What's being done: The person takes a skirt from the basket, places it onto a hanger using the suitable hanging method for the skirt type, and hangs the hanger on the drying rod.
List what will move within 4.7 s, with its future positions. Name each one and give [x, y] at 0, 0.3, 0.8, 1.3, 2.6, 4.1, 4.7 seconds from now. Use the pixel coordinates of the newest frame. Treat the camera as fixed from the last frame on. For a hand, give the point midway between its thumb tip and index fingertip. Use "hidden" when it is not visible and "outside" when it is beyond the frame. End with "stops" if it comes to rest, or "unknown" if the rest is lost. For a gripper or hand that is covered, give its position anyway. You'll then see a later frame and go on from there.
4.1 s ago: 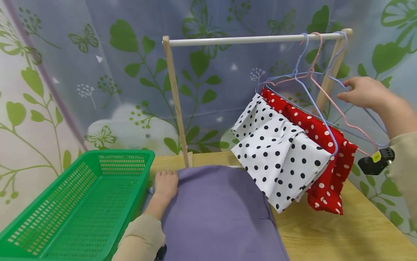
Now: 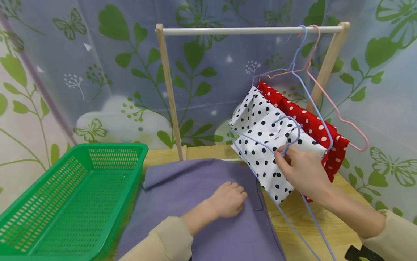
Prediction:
light blue wire hanger: [287, 181] [285, 180] [289, 181] [291, 180] [260, 183] [229, 189] [229, 192]
purple skirt: [202, 210] [202, 210] [202, 210] [203, 205] [198, 210] [184, 209] [184, 210]
left hand: [239, 196] [250, 203] [257, 207] [249, 200] [222, 164] [231, 175] [228, 234]
right hand: [275, 156] [275, 156] [280, 158] [285, 158] [256, 161] [223, 171] [221, 167]

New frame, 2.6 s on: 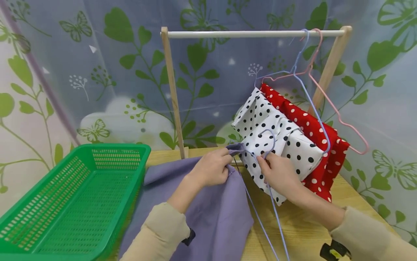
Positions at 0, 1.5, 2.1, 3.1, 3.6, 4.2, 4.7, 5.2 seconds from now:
light blue wire hanger: [262, 185] [231, 190] [231, 194] stops
purple skirt: [202, 210] [187, 209] [187, 210] [188, 209] [188, 208] [191, 206] [192, 205] [196, 207]
left hand: [224, 165] [233, 177] [230, 235] unknown
right hand: [258, 163] [225, 172] [223, 168] [222, 170] [225, 171] [226, 169] [224, 172] [221, 171]

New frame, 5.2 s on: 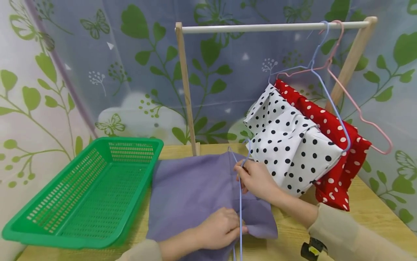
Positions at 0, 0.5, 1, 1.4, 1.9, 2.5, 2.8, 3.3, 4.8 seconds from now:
light blue wire hanger: [240, 190] [236, 192] [231, 192] [214, 198] [216, 198] [210, 198] [202, 193] [202, 175] [246, 114]
purple skirt: [207, 202] [215, 208] [215, 208] [215, 208] [215, 208] [219, 209] [213, 209] [215, 204] [227, 180]
left hand: [243, 223] [232, 206] [234, 188] [217, 175] [215, 170] [208, 169] [200, 167] [200, 149] [236, 82]
right hand: [233, 168] [228, 171] [226, 171] [241, 183] [260, 199] [263, 197] [266, 201] [254, 202] [236, 137]

